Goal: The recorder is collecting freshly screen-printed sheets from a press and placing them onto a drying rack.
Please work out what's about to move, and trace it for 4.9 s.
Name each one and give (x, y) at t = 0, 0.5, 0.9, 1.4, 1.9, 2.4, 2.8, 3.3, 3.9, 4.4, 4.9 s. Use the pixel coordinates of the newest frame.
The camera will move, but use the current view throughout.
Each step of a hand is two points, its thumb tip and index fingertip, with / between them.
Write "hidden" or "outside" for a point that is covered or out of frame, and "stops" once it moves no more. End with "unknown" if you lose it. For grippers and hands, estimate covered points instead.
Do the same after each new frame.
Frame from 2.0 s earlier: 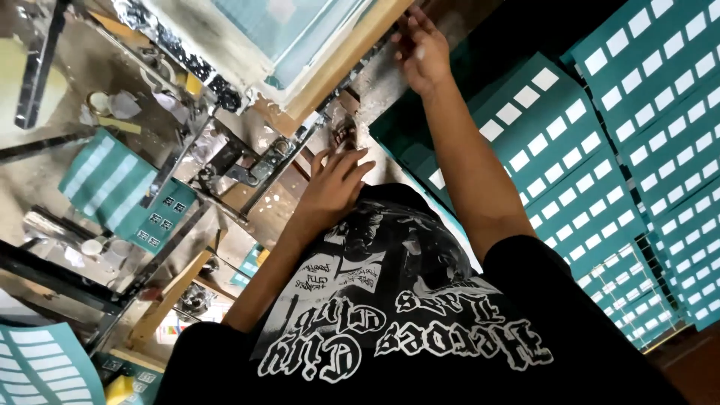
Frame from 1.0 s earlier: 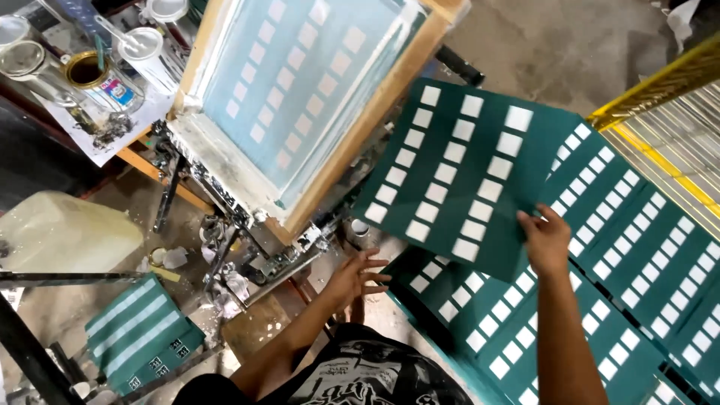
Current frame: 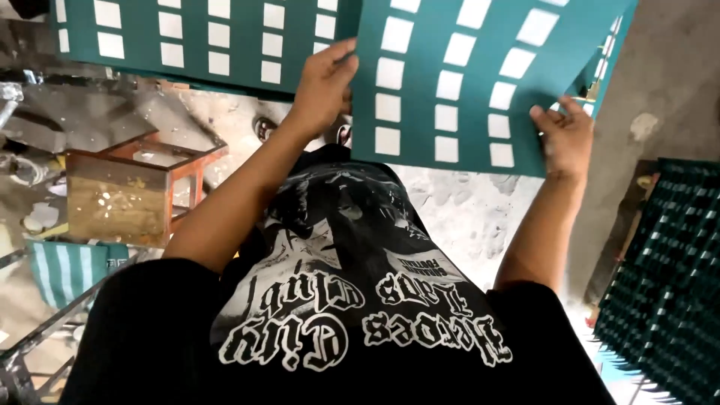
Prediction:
green sheet with white squares: (461, 62) (479, 41) (482, 17) (580, 45) stops
left hand: (352, 60)/(362, 42) (256, 109)/(266, 106) (228, 137)/(237, 134) (231, 138)/(240, 136) (296, 120)/(298, 122) (264, 122)/(261, 118) (261, 125)/(257, 117) (248, 169)/(245, 158) (176, 171)/(174, 162) (134, 170)/(134, 162) (107, 147)/(119, 140)
right hand: (533, 113)/(547, 98) (552, 60)/(560, 43) (555, 34)/(564, 16) (586, 13)/(614, 2) (459, 85)/(451, 76) (426, 101)/(420, 100) (416, 114)/(412, 114) (359, 101)/(356, 102) outside outside outside

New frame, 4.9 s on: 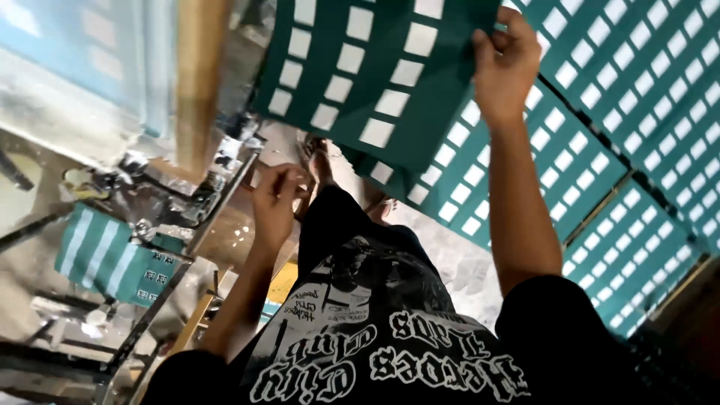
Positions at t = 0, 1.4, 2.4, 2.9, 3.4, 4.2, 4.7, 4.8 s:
green sheet with white squares: (360, 62) (596, 311) (584, 263) stops
yellow wire rack shelf: hidden hidden hidden hidden hidden (464, 147) (495, 154) (533, 152)
left hand: (301, 180)/(306, 174) (435, 232)/(439, 226) (390, 206)/(393, 195) (389, 198)/(392, 186) (350, 210)/(357, 197) (383, 186)/(385, 178) (361, 179)/(362, 167) (351, 181)/(354, 169)
right hand: (478, 39)/(492, 19) (591, 324)/(602, 317) (718, 267)/outside unknown

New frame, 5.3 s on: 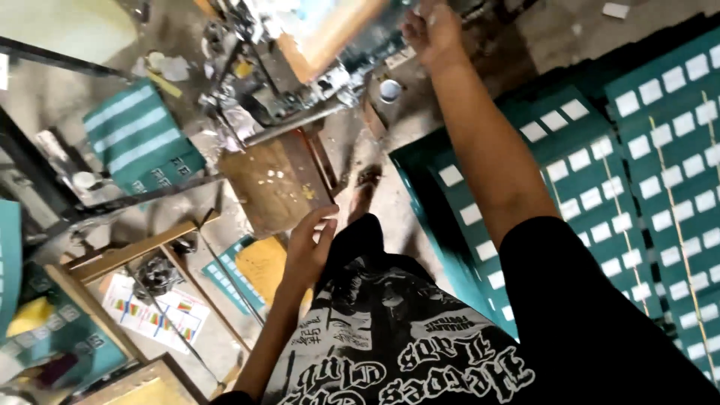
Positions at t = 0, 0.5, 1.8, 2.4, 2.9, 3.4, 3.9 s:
green sheet with white squares: (377, 36) (416, 48) (607, 115) (628, 64) stops
left hand: (333, 221)/(336, 208) (321, 222)/(320, 207) (350, 255)/(347, 235) (388, 226)/(403, 195) (200, 320)/(240, 321) (184, 298)/(224, 302) outside
right hand: (423, 4)/outside (449, 20)/(448, 18) (586, 166)/(605, 162) (533, 215)/(545, 209) (505, 231)/(515, 226) (455, 248)/(468, 244) (512, 252)/(522, 244)

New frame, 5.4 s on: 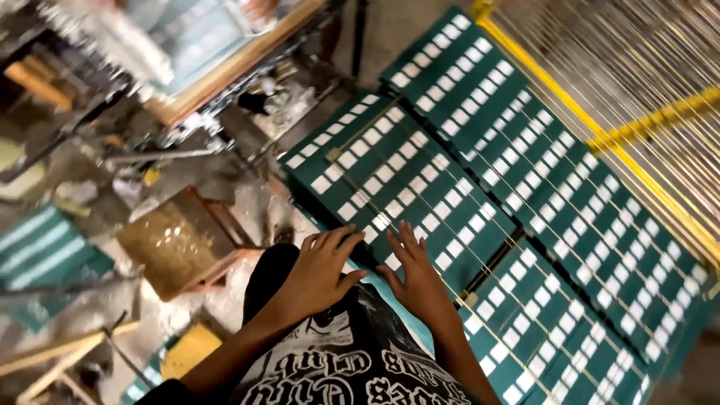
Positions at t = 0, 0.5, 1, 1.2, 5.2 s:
left hand: (361, 271)/(358, 233) (364, 261)/(349, 224) (357, 258)/(351, 226) (353, 252)/(347, 221) (349, 253)/(349, 225)
right hand: (377, 270)/(384, 232) (372, 255)/(366, 220) (358, 243)/(351, 209) (354, 240)/(344, 207) unknown

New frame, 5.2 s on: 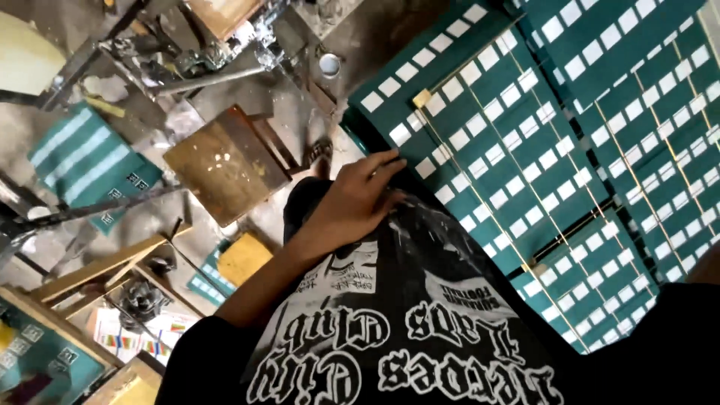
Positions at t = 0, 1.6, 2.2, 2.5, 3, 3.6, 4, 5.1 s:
left hand: (400, 195)/(402, 161) (388, 213)/(389, 180) (400, 199)/(410, 171) (404, 198)/(414, 169) (403, 194)/(412, 163) (361, 180)/(359, 144) (323, 154)/(314, 115) (303, 91)/(318, 90)

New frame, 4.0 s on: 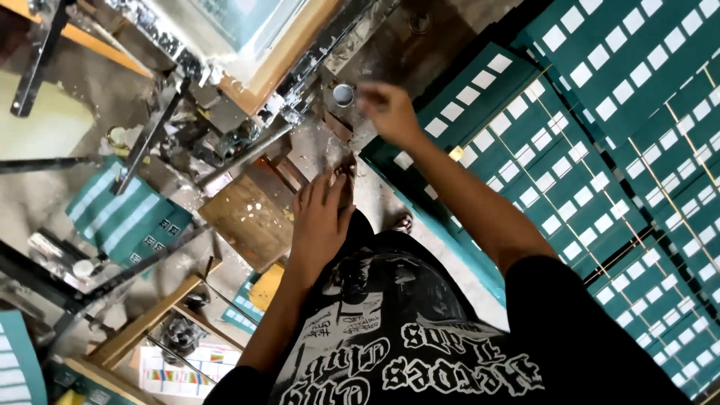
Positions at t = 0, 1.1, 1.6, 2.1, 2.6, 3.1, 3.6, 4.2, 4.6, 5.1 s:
green sheet with white squares: hidden (406, 80) (584, 294) (562, 292) (628, 260) (678, 209) (667, 169) (696, 171) outside outside
left hand: (353, 208)/(343, 175) (331, 149)/(343, 145) (528, 204)/(541, 183) (528, 210)/(540, 200) (520, 204)/(529, 198) (578, 232)/(572, 204) (502, 252)/(497, 234) (484, 260)/(480, 243) (514, 218)/(516, 204) (486, 191)/(493, 178)
right hand: (360, 102)/(361, 84) (483, 101)/(487, 103) (626, 356)/(620, 357) (594, 327)/(591, 334) (563, 338)/(566, 327) (667, 266)/(671, 260) (687, 214)/(690, 210) (714, 227)/outside (669, 264)/(688, 260) (556, 155)/(560, 142)

